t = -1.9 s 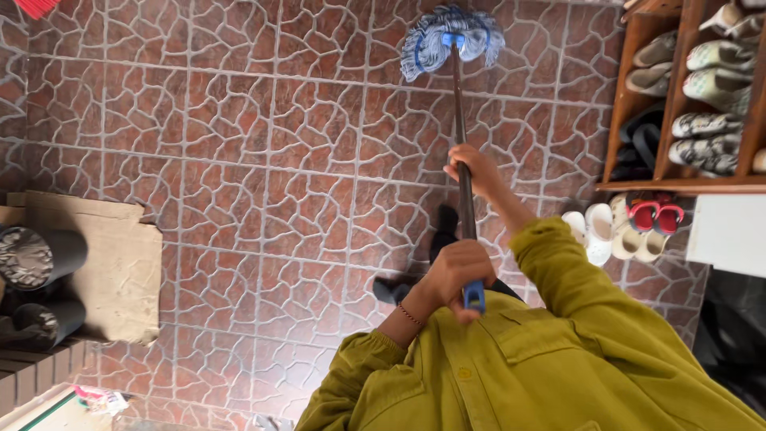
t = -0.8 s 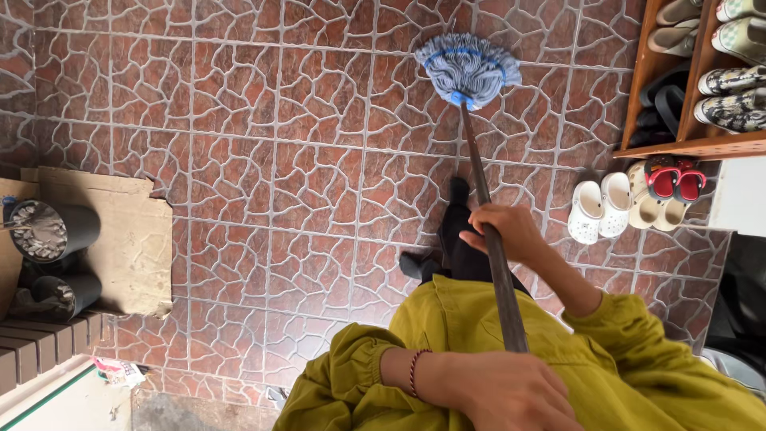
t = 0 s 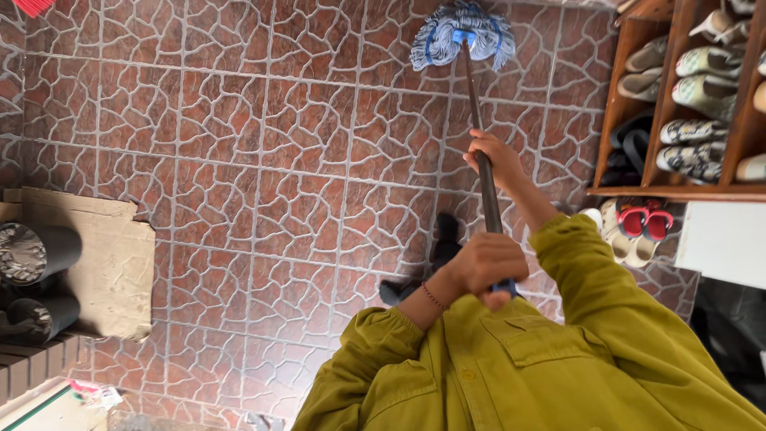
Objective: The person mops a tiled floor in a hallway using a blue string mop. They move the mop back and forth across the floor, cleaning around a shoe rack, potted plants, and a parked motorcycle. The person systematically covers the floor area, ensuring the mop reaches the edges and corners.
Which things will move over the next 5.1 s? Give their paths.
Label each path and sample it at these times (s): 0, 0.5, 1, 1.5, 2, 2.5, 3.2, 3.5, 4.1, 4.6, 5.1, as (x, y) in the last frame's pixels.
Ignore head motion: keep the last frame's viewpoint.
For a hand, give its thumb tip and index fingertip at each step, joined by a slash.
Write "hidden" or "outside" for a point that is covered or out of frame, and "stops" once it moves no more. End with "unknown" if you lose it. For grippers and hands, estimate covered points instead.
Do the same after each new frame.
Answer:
blue string mop: (475, 120) (495, 127) (489, 275) (521, 262) (570, 134) (589, 181) (587, 296) (601, 234) (643, 133) (669, 267) (653, 322)
left hand: (512, 295)/(514, 277) (541, 312)/(533, 291) outside outside (630, 330)/(617, 293) (662, 402)/(646, 369) outside outside (735, 306)/(708, 291) outside outside
right hand: (466, 158)/(474, 155) (478, 174)/(493, 168) (462, 306)/(485, 309) (491, 278)/(508, 290) (534, 171)/(547, 167) (546, 219)/(564, 214) (546, 309)/(566, 318) (552, 257)/(570, 262) (589, 169)/(602, 164) (599, 293)/(622, 291) (589, 327)/(612, 335)

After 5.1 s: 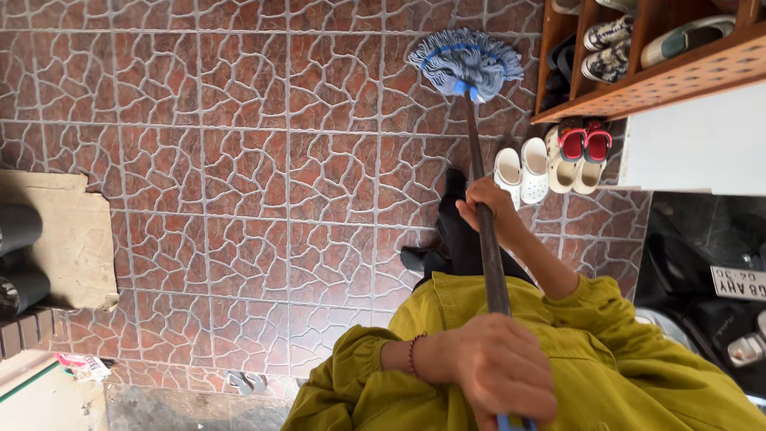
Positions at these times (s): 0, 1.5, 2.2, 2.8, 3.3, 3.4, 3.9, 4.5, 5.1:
blue string mop: (476, 165) (462, 7) outside outside (441, 31) (443, 52) outside outside (423, 165)
left hand: outside/(539, 407) (442, 165)/(426, 165) (434, 152)/(418, 150) (458, 117)/(447, 109) (468, 226)/(433, 222) (475, 266)/(443, 254) (471, 156)/(444, 153) (444, 89)/(422, 86) outside/(397, 419)
right hand: (457, 205)/(477, 209) (445, 92)/(444, 86) (448, 79)/(440, 70) (458, 48)/(455, 42) (425, 98)/(433, 97) (430, 117)/(434, 115) (440, 72)/(437, 64) (448, 22)/(444, 22) (402, 215)/(412, 204)

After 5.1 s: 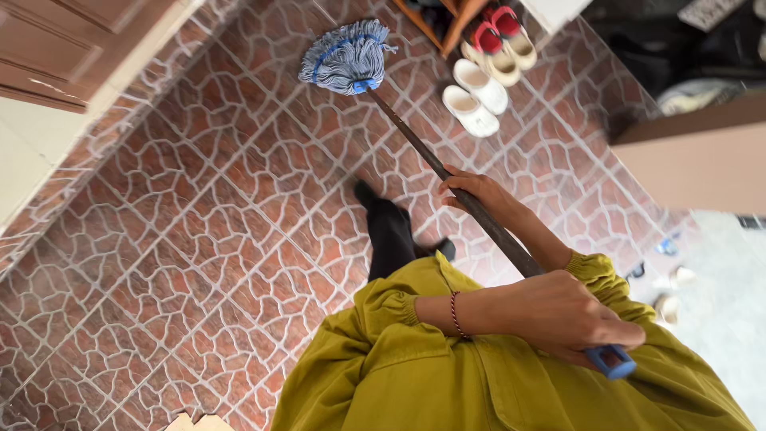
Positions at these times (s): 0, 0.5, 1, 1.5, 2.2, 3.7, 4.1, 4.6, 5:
blue string mop: (429, 156) (440, 181) (376, 139) (343, 90) (447, 217) (646, 281) (588, 418) (611, 394) (651, 315)
left hand: (612, 370)/(615, 345) (522, 328)/(544, 268) (406, 185)/(405, 175) (366, 134)/(359, 130) (452, 253)/(440, 245) (570, 305)/(568, 290) outside/(518, 415) (547, 383)/(536, 369) (566, 295)/(583, 290)
right hand: (444, 205)/(443, 191) (521, 290)/(536, 285) (445, 430)/(448, 382) (333, 278)/(338, 280) outside outside outside outside outside

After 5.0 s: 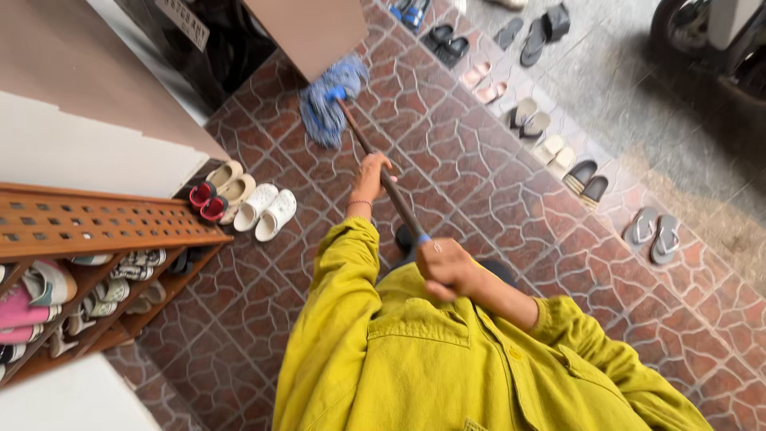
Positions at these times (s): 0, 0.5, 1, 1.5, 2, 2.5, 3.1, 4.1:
blue string mop: (366, 146) (443, 188) (508, 255) (413, 212) (400, 204) (509, 307) (485, 253) (535, 229)
left hand: (394, 178)/(387, 165) (487, 197)/(464, 197) (573, 270)/(544, 277) (453, 228)/(447, 233) (433, 229)/(422, 223) (582, 335)/(544, 329) (518, 263)/(502, 272) (585, 264)/(564, 261)
right hand: (423, 282)/(439, 280) (617, 355)/(636, 359) outside (502, 402)/(495, 377) (443, 339)/(443, 330) outside outside outside

